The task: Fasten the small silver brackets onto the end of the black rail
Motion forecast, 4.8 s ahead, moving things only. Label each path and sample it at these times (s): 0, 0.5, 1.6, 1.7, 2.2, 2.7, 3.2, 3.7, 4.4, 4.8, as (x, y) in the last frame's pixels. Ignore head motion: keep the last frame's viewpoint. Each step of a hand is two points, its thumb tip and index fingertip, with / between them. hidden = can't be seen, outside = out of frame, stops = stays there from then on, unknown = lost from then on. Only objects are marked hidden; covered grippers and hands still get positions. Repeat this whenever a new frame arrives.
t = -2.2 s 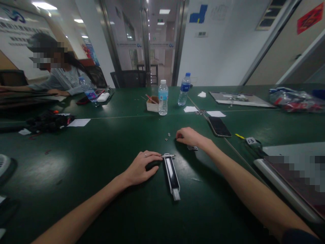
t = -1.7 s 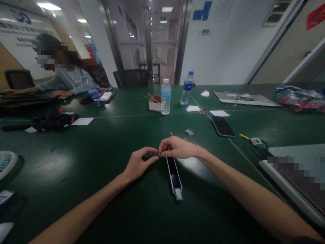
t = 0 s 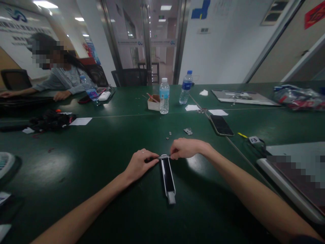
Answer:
small silver bracket: (188, 131) (188, 131) (165, 134) (166, 134) (165, 135) (156, 154) (151, 162) (153, 161) hidden hidden
small silver bracket: (194, 146) (194, 146) (194, 146) (194, 146) (194, 146) (194, 146) hidden hidden (193, 145) (188, 153)
left hand: (156, 160)/(159, 157) (158, 160)/(158, 155) (152, 152)/(154, 148) (152, 151)/(153, 148) (152, 151)/(153, 148) (152, 152)/(154, 149) (152, 155)/(154, 157) (154, 156)/(156, 156) (154, 160)/(156, 160) (157, 160)/(158, 159)
right hand: (173, 157)/(176, 161) (177, 153)/(176, 153) (176, 130)/(173, 126) (173, 132)/(169, 127) (169, 136)/(166, 134) (156, 148)/(155, 152) (176, 157)/(173, 157) (175, 157)/(174, 159) (194, 140)/(192, 139) (190, 151)/(188, 150)

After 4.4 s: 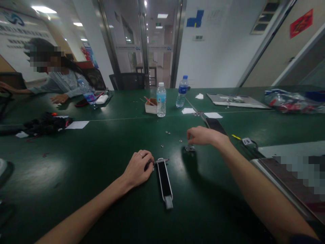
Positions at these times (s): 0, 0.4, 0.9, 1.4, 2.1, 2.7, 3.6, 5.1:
small silver bracket: (189, 148) (185, 155) (176, 164) (174, 162) stops
small silver nut: (162, 146) (162, 146) (162, 146) (162, 146) (162, 146) (162, 146) (162, 144) (168, 156)
right hand: (190, 143)/(189, 141) (187, 153)/(184, 153) (176, 162)/(174, 162) (173, 157)/(169, 157) (171, 148)/(169, 144) (171, 135)/(168, 135) (165, 145)/(163, 146) (171, 158)/(171, 159)

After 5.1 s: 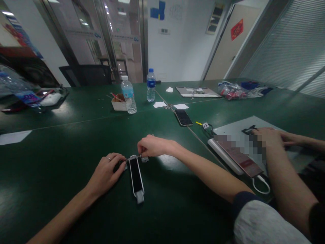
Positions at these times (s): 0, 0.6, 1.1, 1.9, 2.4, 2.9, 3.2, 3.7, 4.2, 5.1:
small silver nut: hidden hidden hidden (152, 136) (152, 136) (124, 157) (124, 158) (127, 158) (127, 160) hidden
right hand: (142, 156)/(142, 156) (144, 159)/(142, 157) (143, 157)/(139, 156) (156, 136)/(153, 134) (155, 136)/(153, 137) (126, 159)/(124, 161) (126, 161)/(124, 162) (146, 153)/(146, 153) (143, 156)/(144, 157) (146, 151)/(146, 148)

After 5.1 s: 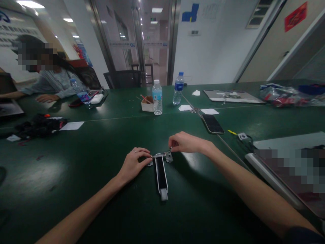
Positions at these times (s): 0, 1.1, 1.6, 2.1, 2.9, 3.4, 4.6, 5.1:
small silver nut: (170, 148) (165, 154) (166, 154) (165, 153) (166, 153) (166, 153) hidden hidden
right hand: (172, 152)/(171, 150) (168, 159)/(166, 156) (169, 157)/(167, 156) (168, 155)/(166, 154) (168, 158)/(167, 156) (168, 159)/(166, 155) (176, 144)/(173, 141) (170, 148)/(168, 148)

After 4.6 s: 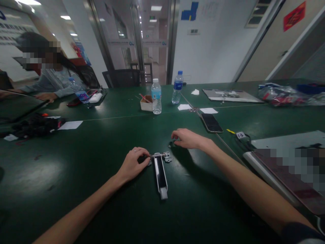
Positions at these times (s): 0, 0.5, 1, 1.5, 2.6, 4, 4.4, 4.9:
small silver nut: (171, 144) (167, 145) (149, 155) (150, 157) (150, 157) hidden hidden hidden
right hand: (175, 143)/(172, 139) (169, 147)/(167, 147) (152, 157)/(150, 156) (153, 161)/(151, 160) (167, 158)/(166, 155) stops

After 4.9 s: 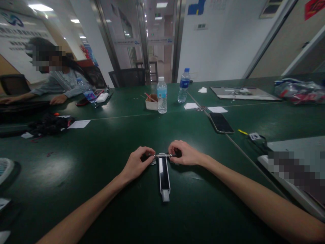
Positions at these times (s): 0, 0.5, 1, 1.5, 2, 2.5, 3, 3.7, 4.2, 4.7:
black rail with silver edges: (164, 176) (163, 176) (163, 176) (164, 176) (163, 178) (169, 166) (178, 123) (182, 119) stops
right hand: (172, 159)/(172, 156) (172, 158)/(172, 155) (173, 157)/(172, 155) (172, 157)/(173, 156) (161, 157)/(162, 151) (162, 153)/(158, 147) (179, 118)/(176, 116) (182, 115)/(179, 113) (181, 115)/(179, 114) (181, 117)/(177, 115)

